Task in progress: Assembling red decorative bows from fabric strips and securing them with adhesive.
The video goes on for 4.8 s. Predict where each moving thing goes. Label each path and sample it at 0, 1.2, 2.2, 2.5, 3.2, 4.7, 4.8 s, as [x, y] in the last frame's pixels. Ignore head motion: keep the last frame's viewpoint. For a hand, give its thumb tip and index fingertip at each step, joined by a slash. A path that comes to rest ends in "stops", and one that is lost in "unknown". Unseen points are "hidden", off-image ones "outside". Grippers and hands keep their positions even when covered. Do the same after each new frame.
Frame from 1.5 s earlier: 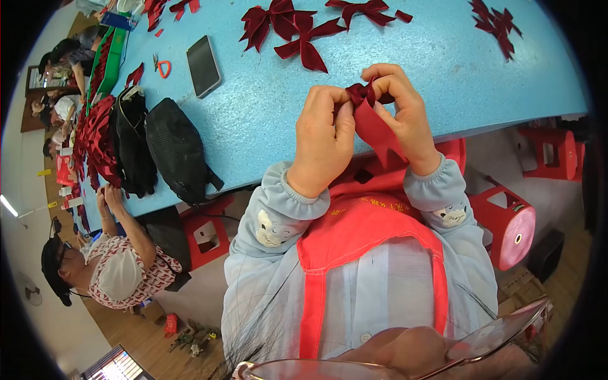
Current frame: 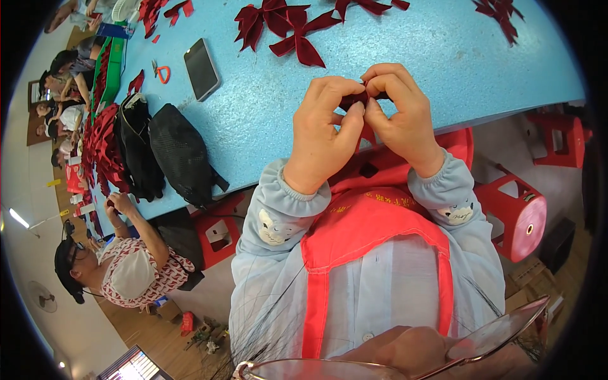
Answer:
dark red velvet ribbon bow: [359, 101] [367, 98] [356, 98] [355, 100] [353, 93] stops
left hand: [361, 105]/[361, 92] [351, 110]/[349, 100] [344, 110]/[344, 106] [343, 111]/[345, 107] [346, 116]/[354, 99] [340, 106]/[338, 95] [342, 106]/[338, 95]
right hand: [379, 96]/[379, 91] [380, 88]/[374, 85] [377, 98]/[366, 90] [377, 98]/[368, 91] [371, 94]/[368, 88] [370, 101]/[365, 90] [367, 100]/[363, 90]

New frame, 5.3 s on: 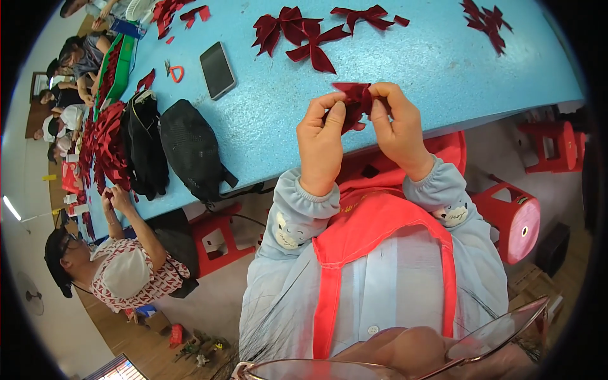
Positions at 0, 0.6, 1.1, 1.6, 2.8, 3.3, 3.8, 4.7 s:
dark red velvet ribbon bow: [355, 102] [359, 85] [352, 83] [353, 89] [339, 90] [337, 92] [343, 103] [352, 94]
left hand: [343, 105]/[345, 96] [344, 100]/[347, 86] [346, 97]/[344, 88] [338, 92]/[339, 86] [327, 93]/[325, 94] [320, 89]/[320, 92] [323, 96]/[321, 97] [335, 95]/[333, 97]
right hand: [376, 101]/[371, 94] [378, 86]/[372, 79] [371, 83]/[365, 79] [372, 88]/[365, 83] [358, 93]/[354, 87] [363, 88]/[356, 85] [371, 96]/[360, 85] [375, 90]/[373, 86]

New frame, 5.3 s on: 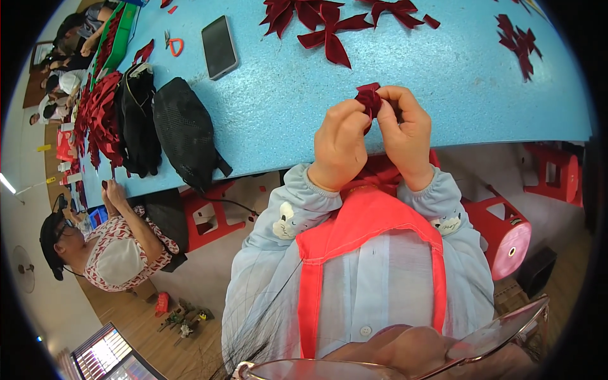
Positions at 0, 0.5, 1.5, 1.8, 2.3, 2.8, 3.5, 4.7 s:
dark red velvet ribbon bow: [369, 101] [362, 103] [364, 105] [366, 108] [368, 106] [378, 97] [378, 99] [350, 113]
left hand: [365, 117]/[366, 113] [360, 102]/[355, 91] [365, 111]/[360, 89] [363, 112]/[361, 89] [359, 108]/[362, 91] [362, 111]/[360, 106] [354, 107]/[354, 96] [330, 94]/[336, 92]
right hand: [382, 102]/[381, 95] [382, 97]/[374, 97] [387, 107]/[383, 104] [390, 108]/[386, 104] [389, 112]/[391, 108] [403, 95]/[404, 94] [401, 103]/[410, 100] [377, 116]/[378, 91]

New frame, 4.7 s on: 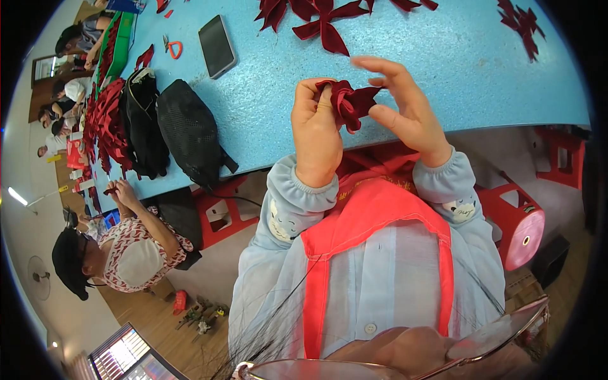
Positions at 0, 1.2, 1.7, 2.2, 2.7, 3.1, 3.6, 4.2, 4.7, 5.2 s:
dark red velvet ribbon bow: [348, 103] [353, 101] [353, 98] [357, 97] [367, 96] [370, 97] [384, 98] [386, 96] [385, 98] [389, 103]
left hand: [326, 85]/[332, 82] [343, 88]/[344, 87] [335, 86]/[337, 86] [342, 88]/[343, 87] [348, 95]/[343, 91] [352, 96]/[349, 91] [363, 95]/[361, 93] [362, 92]/[365, 93] [356, 94]/[359, 96] [367, 96]/[366, 96]
right hand: [376, 103]/[373, 78] [369, 116]/[377, 109] [374, 106]/[380, 92] [377, 99]/[378, 91] [387, 99]/[385, 91] [394, 93]/[387, 91] [404, 81]/[400, 81] [412, 81]/[403, 84] [409, 83]/[403, 82] [406, 89]/[408, 84]

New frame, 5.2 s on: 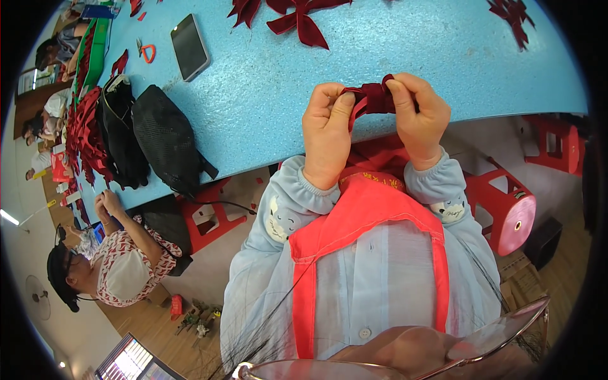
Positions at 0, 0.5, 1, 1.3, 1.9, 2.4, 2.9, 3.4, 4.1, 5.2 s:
dark red velvet ribbon bow: [373, 98] [375, 100] [374, 98] [383, 99] [363, 92] [364, 88] [357, 89] [353, 97] stops
left hand: [349, 92]/[348, 92] [343, 92]/[347, 97] [338, 96]/[342, 99] [362, 117]/[363, 115] [367, 94]/[355, 81] [355, 95]/[352, 85] [355, 94]/[349, 79] [347, 92]/[345, 84] [359, 102]/[352, 93] [359, 110]/[344, 88]
right hand: [391, 82]/[393, 77] [404, 82]/[397, 85] [407, 76]/[396, 86] [409, 78]/[398, 80] [383, 88]/[381, 85] [375, 96]/[368, 83] [370, 97]/[365, 84] [376, 100]/[373, 87] [370, 101]/[371, 94] [381, 116]/[385, 107]

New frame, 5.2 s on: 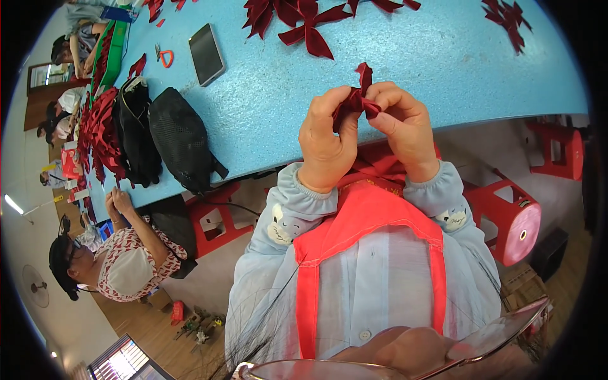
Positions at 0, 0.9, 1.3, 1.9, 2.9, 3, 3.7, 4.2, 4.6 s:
dark red velvet ribbon bow: [357, 99] [361, 108] [368, 99] [366, 98] [340, 91] [343, 89] [385, 73] [392, 78] [384, 80]
left hand: [359, 112]/[345, 91] [365, 116]/[357, 95] [367, 111]/[366, 97] [366, 111]/[358, 88] [345, 103]/[325, 70] [347, 102]/[327, 70] [357, 100]/[354, 97] [345, 85]/[343, 78] [356, 85]/[366, 84]
right hand: [378, 116]/[382, 108] [387, 108]/[378, 93] [381, 99]/[380, 86] [378, 90]/[370, 74] [357, 85]/[352, 77] [359, 82]/[356, 76] [393, 72]/[389, 56] [407, 71]/[408, 57] [398, 77]/[399, 63]

